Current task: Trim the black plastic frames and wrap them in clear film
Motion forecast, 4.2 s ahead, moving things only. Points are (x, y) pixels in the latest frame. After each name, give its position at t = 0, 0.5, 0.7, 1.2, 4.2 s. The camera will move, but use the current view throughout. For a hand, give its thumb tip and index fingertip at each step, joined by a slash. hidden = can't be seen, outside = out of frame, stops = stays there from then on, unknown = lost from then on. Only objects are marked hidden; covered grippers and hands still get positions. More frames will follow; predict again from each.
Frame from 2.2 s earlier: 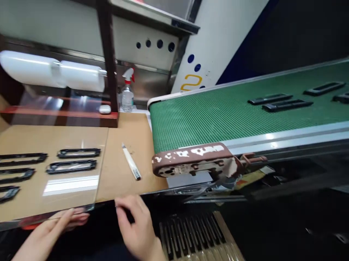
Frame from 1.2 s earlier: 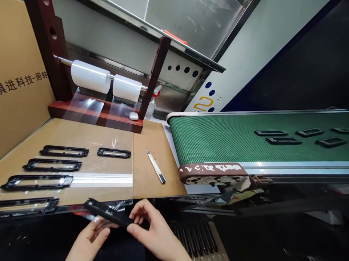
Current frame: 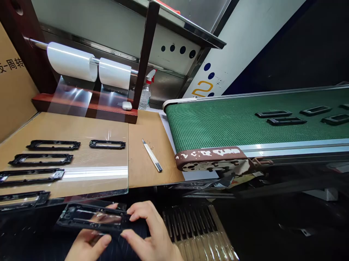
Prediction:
black plastic frame: (94, 218) (93, 223) (93, 229) (93, 231) hidden
black plastic frame: (17, 202) (17, 202) (17, 202) (17, 202) (30, 198)
right hand: (125, 233)/(130, 222) (123, 240)/(128, 215) (118, 248)/(128, 198) (121, 240)/(129, 196) (68, 211)/(60, 194)

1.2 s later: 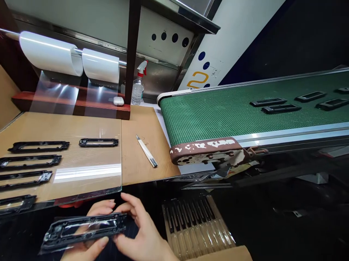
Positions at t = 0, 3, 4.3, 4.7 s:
black plastic frame: (11, 205) (21, 202) (53, 249) outside
right hand: (116, 237)/(122, 193) (56, 214)/(45, 197) unknown

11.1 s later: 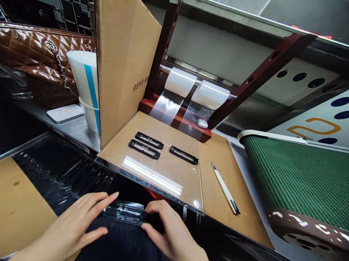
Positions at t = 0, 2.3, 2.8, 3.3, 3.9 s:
black plastic frame: (144, 149) (144, 149) (144, 150) (136, 198) (125, 214)
right hand: (146, 224)/(146, 213) (166, 165)/(166, 154) (160, 162)/(158, 152) (160, 216)/(161, 203) (160, 231)/(156, 216)

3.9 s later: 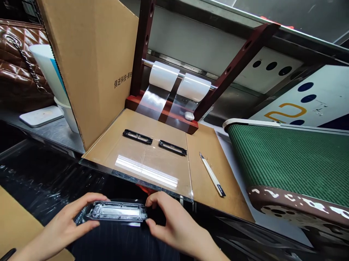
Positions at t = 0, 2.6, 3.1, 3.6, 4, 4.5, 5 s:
left hand: (97, 216)/(102, 198) (45, 163)/(41, 155) unknown

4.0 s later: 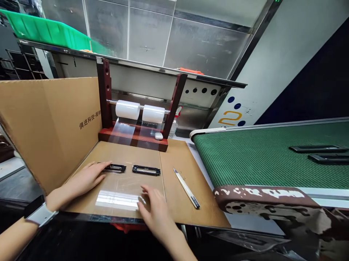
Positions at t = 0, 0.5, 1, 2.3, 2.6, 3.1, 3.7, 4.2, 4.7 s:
black plastic frame: (112, 167) (114, 166) (114, 167) (87, 207) (91, 210) stops
black plastic frame: (146, 170) (146, 170) (146, 170) (146, 170) (146, 170) (147, 171) (147, 169) (144, 189) (141, 217)
left hand: (109, 174)/(111, 163) (109, 171)/(113, 161) (110, 167)/(113, 160) (72, 204)/(79, 188) (66, 212)/(73, 193) (139, 177)/(141, 166) (139, 169)/(139, 162) (133, 186)/(135, 177) (114, 234)/(118, 228)
right hand: (141, 202)/(139, 187) (117, 174)/(116, 158) (119, 168)/(119, 155) (106, 207)/(105, 182) (117, 210)/(112, 187) (156, 178)/(154, 160) (154, 172)/(154, 157) (155, 193)/(152, 170) (154, 226)/(148, 198)

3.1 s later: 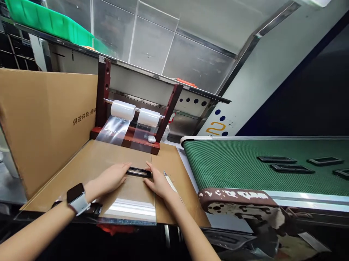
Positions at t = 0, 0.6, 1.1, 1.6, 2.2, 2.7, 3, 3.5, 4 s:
black plastic frame: (139, 172) (138, 170) (134, 189) (130, 217) (130, 221) (133, 217) (127, 218) (125, 218) (122, 219)
left hand: (130, 177)/(133, 167) (130, 170)/(131, 163) (123, 186)/(126, 177) (102, 233)/(105, 228) (107, 224)/(108, 226) (105, 223)/(103, 230) (103, 225)/(103, 230) (103, 226)/(103, 231) (106, 224)/(119, 217)
right hand: (146, 180)/(145, 162) (145, 173)/(146, 158) (144, 193)/(144, 171) (143, 226)/(138, 198) (136, 233)/(131, 211) (139, 228)/(136, 210) (133, 230)/(129, 210) (132, 230)/(128, 209) (129, 232)/(127, 211)

